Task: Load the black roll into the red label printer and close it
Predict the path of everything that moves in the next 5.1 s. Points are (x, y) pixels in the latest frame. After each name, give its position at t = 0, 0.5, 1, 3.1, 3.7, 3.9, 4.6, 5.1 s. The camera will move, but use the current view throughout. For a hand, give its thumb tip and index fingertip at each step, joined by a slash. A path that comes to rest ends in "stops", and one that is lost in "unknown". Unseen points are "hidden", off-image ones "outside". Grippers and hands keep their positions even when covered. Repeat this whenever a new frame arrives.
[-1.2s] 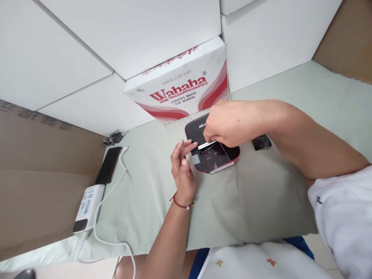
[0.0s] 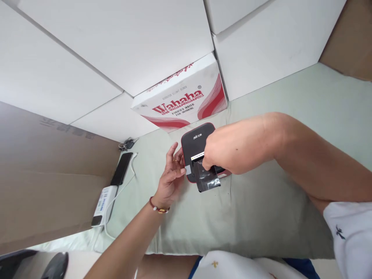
black roll with loose tail: (206, 175) (204, 174) (202, 154) (237, 167) stops
black roll with loose tail: (248, 160) (248, 160) (248, 160) (213, 157) (202, 157) (204, 148) (204, 152) (205, 149)
left hand: (187, 169)/(179, 142) (192, 167)/(176, 138) (193, 166)/(185, 142) (189, 165)/(185, 147) (190, 163)/(185, 145) (190, 165)/(186, 146) (190, 165)/(185, 146) (190, 166)/(181, 145)
right hand: (234, 163)/(233, 172) (224, 169)/(229, 175) (203, 146)/(203, 152) (208, 163)/(209, 164) (195, 164)/(199, 166) (201, 149)/(202, 150) (201, 157)/(207, 163) (195, 130)/(191, 125)

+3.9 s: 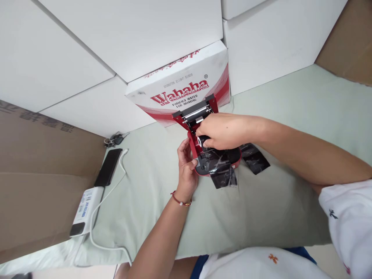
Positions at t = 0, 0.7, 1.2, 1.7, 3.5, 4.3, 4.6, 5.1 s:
black roll with loose tail: (252, 155) (252, 155) (252, 155) (252, 155) (252, 155) (252, 155) (252, 155) (236, 135)
black roll with loose tail: (208, 142) (210, 146) (211, 143) (211, 143) (208, 144) (248, 113) (252, 122) (260, 145)
right hand: (208, 142)/(207, 144) (212, 149)/(216, 156) (204, 121)/(197, 116) (225, 138)/(230, 145) (213, 138)/(212, 141) (248, 109)/(245, 109) unknown

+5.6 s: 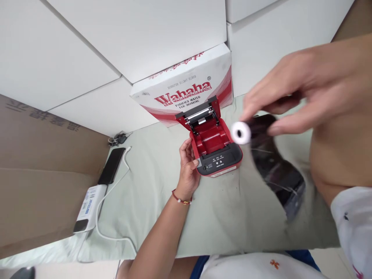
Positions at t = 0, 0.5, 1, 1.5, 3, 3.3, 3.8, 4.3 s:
black roll with loose tail: (255, 130) (211, 141) (211, 144) (213, 144) (214, 151) (211, 144) (210, 143) (241, 125)
left hand: (198, 159)/(190, 140) (198, 159)/(190, 140) (198, 159)/(190, 140) (194, 159)/(182, 137) (200, 160)/(181, 135) (199, 159)/(188, 139) stops
right hand: (247, 127)/(242, 125) (215, 143)/(216, 140) (210, 134)/(209, 142) (206, 118)/(207, 118) (233, 165)/(243, 172) (212, 138)/(212, 142) (217, 141)/(213, 142) (242, 122)/(236, 122)

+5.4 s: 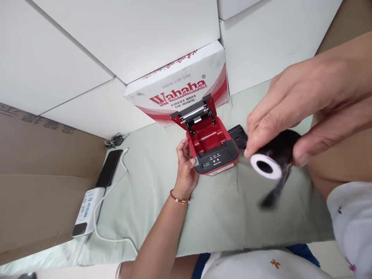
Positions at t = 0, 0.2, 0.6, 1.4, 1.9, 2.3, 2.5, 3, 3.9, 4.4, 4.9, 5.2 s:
black roll with loose tail: (221, 134) (215, 138) (208, 143) (212, 150) (211, 152) (207, 157) (207, 157) (207, 157) (208, 148) (210, 144) (220, 129) (228, 117)
left hand: (195, 158)/(187, 140) (196, 158)/(187, 140) (197, 157)/(188, 139) (208, 171)/(203, 154) (217, 180)/(216, 169) (213, 184)/(201, 165) (193, 172)/(185, 153) (191, 162)/(179, 150) (198, 159)/(178, 137) (196, 159)/(187, 140) (192, 157)/(187, 137) (191, 158)/(191, 139)

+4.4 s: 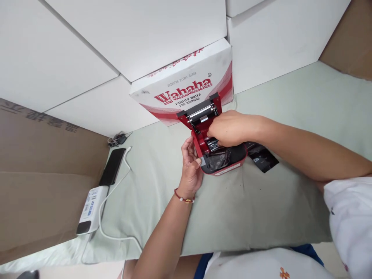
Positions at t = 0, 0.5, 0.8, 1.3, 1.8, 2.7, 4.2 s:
black roll with loose tail: (257, 153) (257, 153) (251, 145) (242, 134) (262, 137) (215, 141) (224, 165)
black roll with loose tail: (215, 143) (226, 128) (236, 115) (272, 132) stops

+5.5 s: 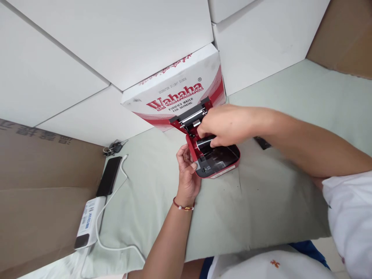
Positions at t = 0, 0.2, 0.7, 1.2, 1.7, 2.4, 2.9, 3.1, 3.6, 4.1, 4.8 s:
black roll with loose tail: (206, 143) (230, 115) (258, 162) stops
black roll with loose tail: (262, 143) (262, 143) (250, 119) (265, 133) (207, 143) (214, 156) (214, 154) (212, 153) (212, 153) (207, 155) (217, 167)
left hand: (196, 161)/(187, 145) (196, 162)/(187, 145) (195, 162)/(187, 145) (196, 162)/(187, 146) (196, 161)/(187, 146) (193, 166)/(188, 147) (213, 175)/(194, 152) (214, 175)/(189, 154) (213, 175)/(190, 154) (189, 164)/(179, 149) (196, 162)/(184, 146)
right hand: (215, 141)/(211, 142) (232, 114)/(220, 113) (243, 120)/(238, 115) (244, 119)/(252, 126) (210, 142)/(207, 141) (229, 163)/(215, 174) (195, 135)/(179, 125) (197, 124)/(192, 115) (224, 146)/(232, 146) (217, 143)/(225, 148) (212, 159)/(218, 168)

